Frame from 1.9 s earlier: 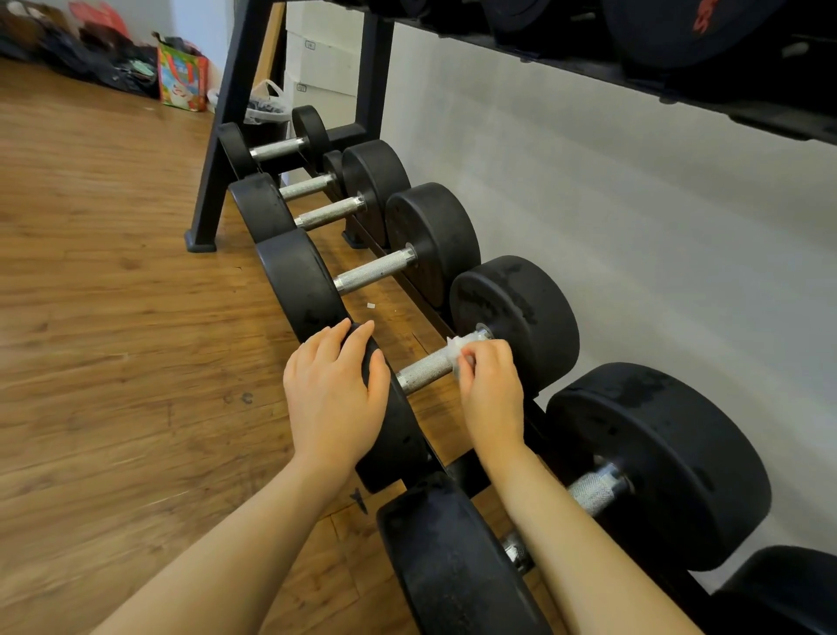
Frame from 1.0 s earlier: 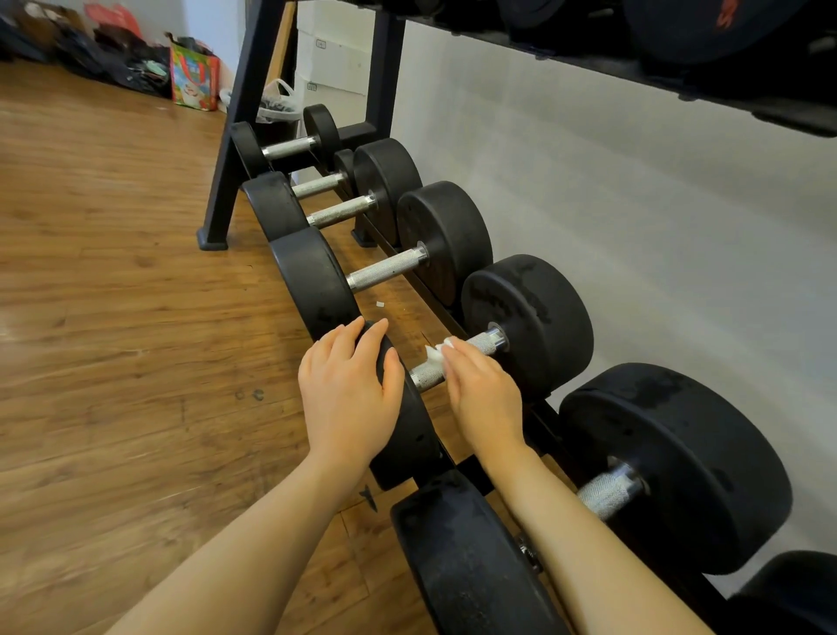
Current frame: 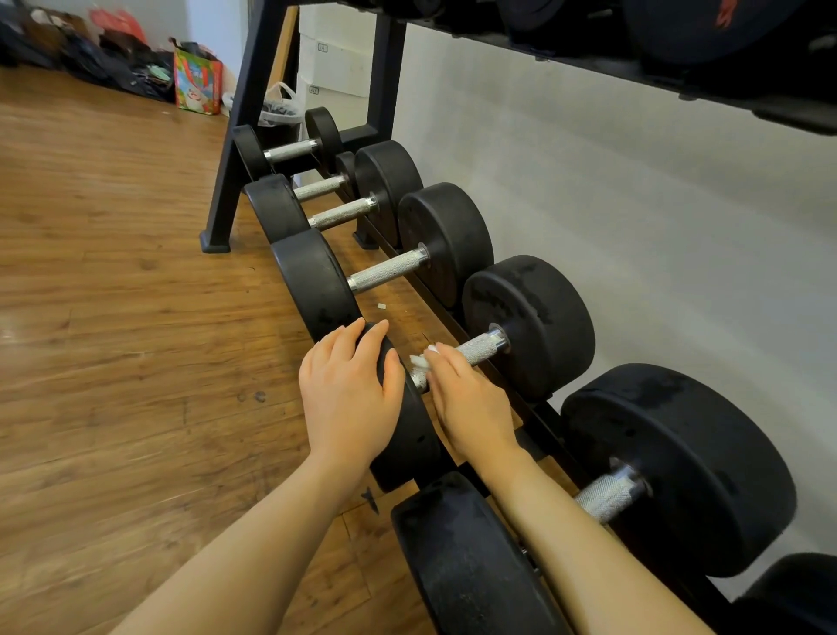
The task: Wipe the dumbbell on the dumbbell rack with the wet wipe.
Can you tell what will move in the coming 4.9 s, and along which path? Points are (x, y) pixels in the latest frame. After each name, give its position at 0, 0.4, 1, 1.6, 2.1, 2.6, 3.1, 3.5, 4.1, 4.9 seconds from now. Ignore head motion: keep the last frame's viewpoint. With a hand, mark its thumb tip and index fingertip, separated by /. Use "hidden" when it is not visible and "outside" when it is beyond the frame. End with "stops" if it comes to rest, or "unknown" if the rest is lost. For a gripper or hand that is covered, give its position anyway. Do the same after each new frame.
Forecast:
small white wet wipe: (421, 361) (434, 352) (428, 359) (428, 364) (447, 357) (434, 380) (422, 372) (418, 368) (414, 369) (422, 371)
right hand: (429, 378)/(431, 354) (441, 376)/(441, 349) (435, 375)/(432, 353) (434, 377)/(433, 363) (450, 368)/(448, 361) (434, 385)/(435, 383) (430, 381)/(427, 366) (427, 377)/(420, 368) (418, 376)/(412, 362) (428, 377)/(420, 364)

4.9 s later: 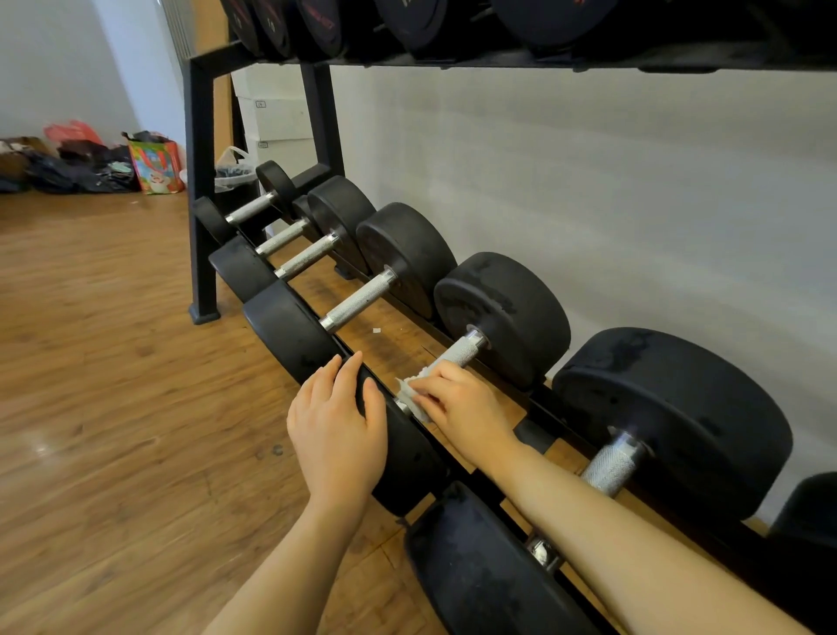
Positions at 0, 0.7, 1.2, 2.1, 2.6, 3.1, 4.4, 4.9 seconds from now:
small white wet wipe: (409, 389) (413, 387) (425, 318) outside outside (256, 36) (378, 275) (379, 278)
left hand: (366, 381)/(357, 355) (364, 379)/(355, 355) (189, 238)/(192, 239) outside outside outside/(226, 9) (276, 251)/(285, 246) (272, 253)/(279, 250)
right hand: (416, 393)/(407, 382) (421, 398)/(413, 380) (434, 328)/(418, 314) outside outside (245, 31)/(281, 36) (376, 282)/(386, 280) (376, 289)/(386, 284)

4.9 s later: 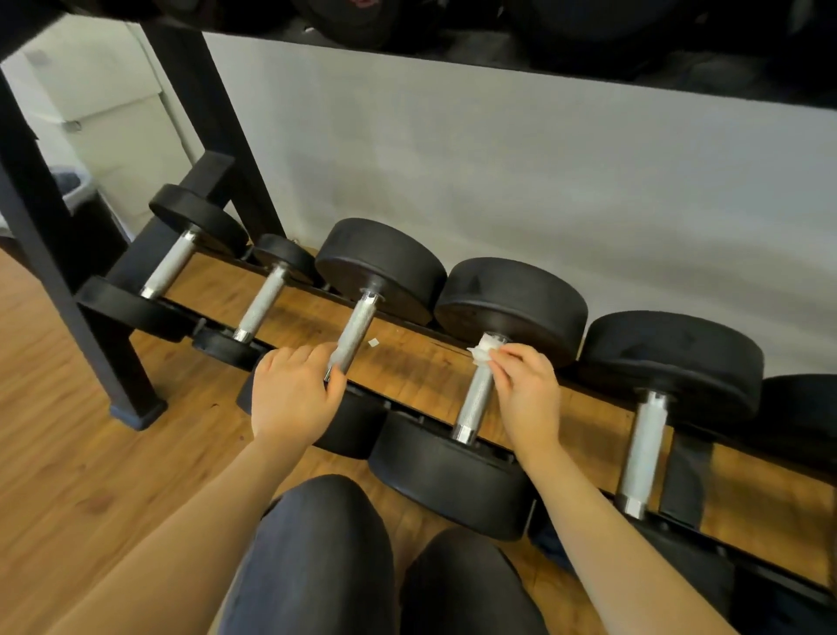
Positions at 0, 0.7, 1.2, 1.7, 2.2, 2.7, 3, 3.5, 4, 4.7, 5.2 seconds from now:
small white wet wipe: (485, 348) (491, 346) (488, 346) (493, 346) (484, 358) (478, 356) (476, 356) (475, 354) (468, 376) (475, 357) (475, 359)
left hand: (331, 365)/(328, 352) (325, 390)/(315, 363) stops
right hand: (493, 366)/(495, 353) (500, 364)/(502, 351) (498, 360)/(499, 348) (503, 356)/(504, 343) (490, 371)/(492, 358) (500, 394)/(489, 360) (492, 379)/(480, 350) (490, 366)/(480, 345) (488, 385)/(469, 364) (489, 370)/(478, 346) (482, 369)/(480, 353)

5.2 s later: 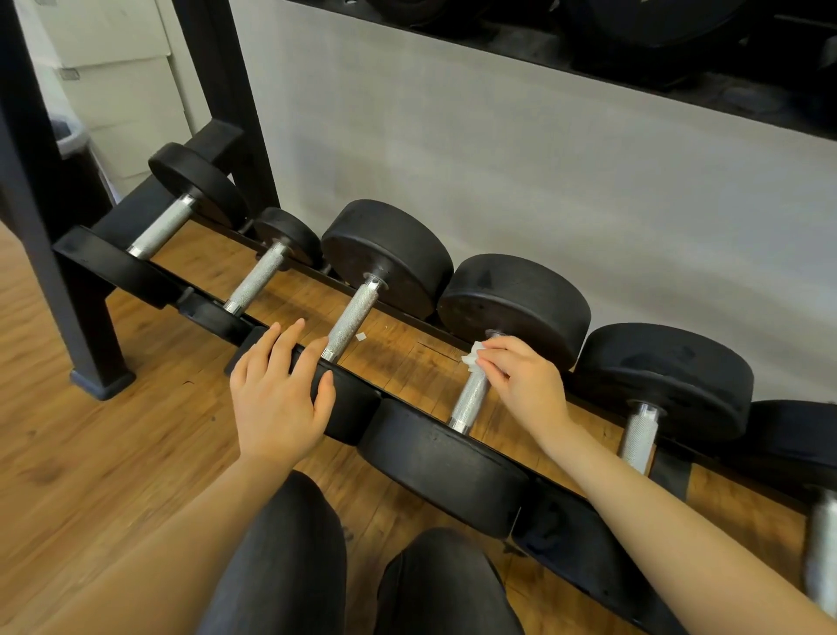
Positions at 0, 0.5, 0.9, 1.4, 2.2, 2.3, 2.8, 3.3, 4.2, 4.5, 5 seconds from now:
small white wet wipe: (475, 355) (483, 354) (480, 359) (482, 356) (481, 368) (488, 359) (482, 376) (481, 366) (465, 375) (458, 385) (459, 382)
right hand: (481, 365)/(480, 350) (496, 380)/(494, 359) (494, 383)/(488, 362) (496, 391)/(491, 363) (495, 386)/(486, 370) (499, 379)/(491, 362) (495, 388)/(486, 373) (488, 383)/(482, 365) (481, 397)/(471, 379) (468, 399)/(459, 386) (470, 395)/(461, 382)

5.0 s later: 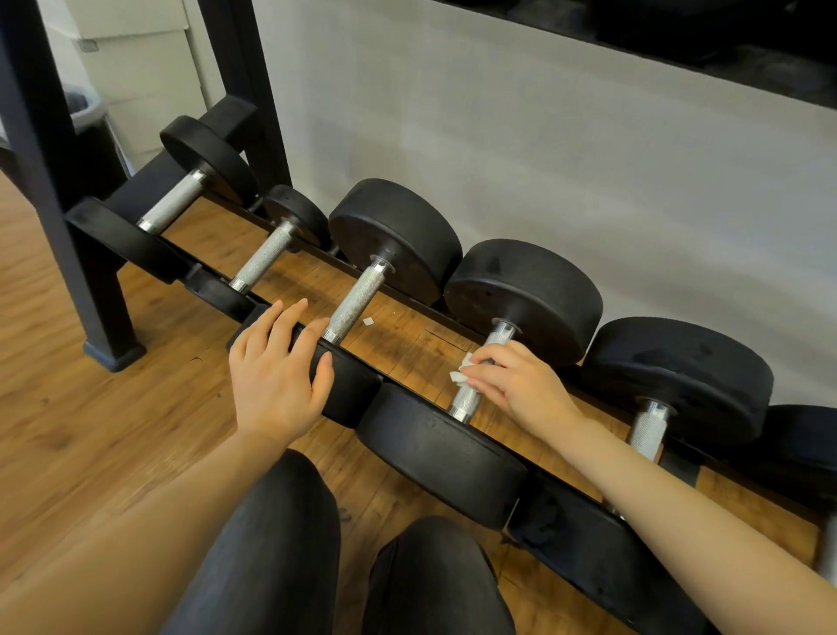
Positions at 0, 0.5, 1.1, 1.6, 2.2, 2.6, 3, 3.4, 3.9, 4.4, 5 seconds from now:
small white wet wipe: (462, 371) (457, 380) (459, 378) (459, 378) (459, 381) (456, 385) (452, 396) (459, 396) (459, 402) (462, 399) (457, 405)
left hand: (323, 349)/(317, 324) (324, 349)/(316, 323) (323, 350)/(314, 323) (330, 349)/(316, 321) (325, 338)/(313, 323) (327, 339)/(311, 323) (324, 340)/(309, 326) (325, 338)/(310, 322) (322, 340)/(307, 320) (325, 342)/(304, 309) (324, 348)/(303, 313)
right hand: (473, 384)/(464, 370) (468, 390)/(459, 380) (471, 392)/(459, 379) (470, 394)/(458, 381) (473, 395)/(462, 382) (470, 396)/(457, 386) (468, 407)/(454, 395) (470, 413)/(459, 398) (473, 416)/(461, 403) (475, 417)/(462, 402) (468, 419)/(459, 404)

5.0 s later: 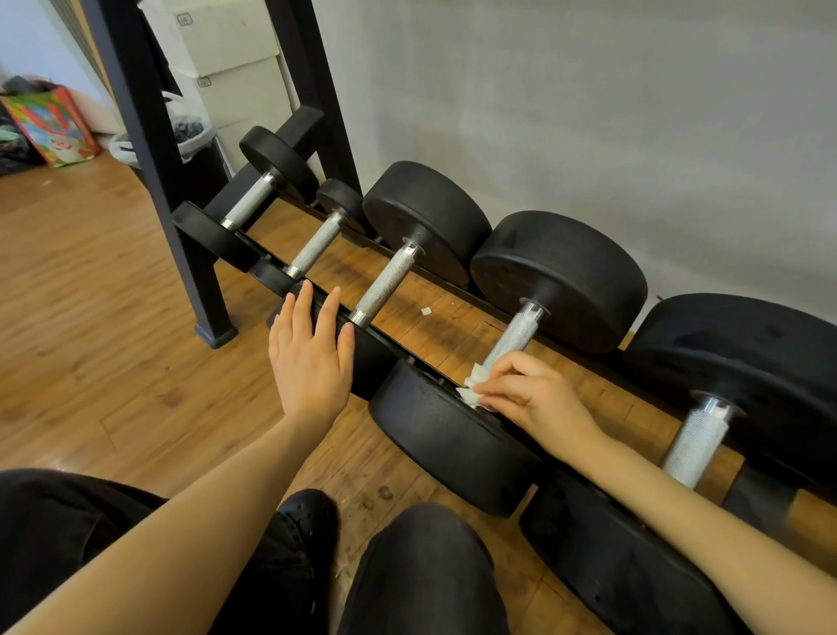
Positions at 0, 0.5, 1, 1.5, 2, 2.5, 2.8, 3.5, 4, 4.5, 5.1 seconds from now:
small white wet wipe: (472, 386) (478, 376) (466, 383) (462, 388) (488, 356) (488, 371) (490, 370) (497, 350) (390, 292) (390, 264) (396, 255)
left hand: (342, 323)/(327, 291) (343, 324)/(328, 292) (344, 324)/(329, 295) (344, 324)/(329, 294) (344, 323)/(330, 295) (345, 323)/(330, 294) (343, 321)/(329, 295) (343, 324)/(331, 297) (321, 307)/(318, 288) (319, 293)/(323, 275) (322, 296)/(327, 282)
right hand: (484, 402)/(475, 385) (489, 394)/(481, 379) (478, 391)/(466, 381) (472, 394)/(458, 382) (497, 380)/(486, 358) (501, 384)/(488, 363) (503, 386)/(491, 364) (509, 369)/(495, 347) (395, 302)/(395, 297) (400, 295)/(393, 270) (405, 288)/(400, 253)

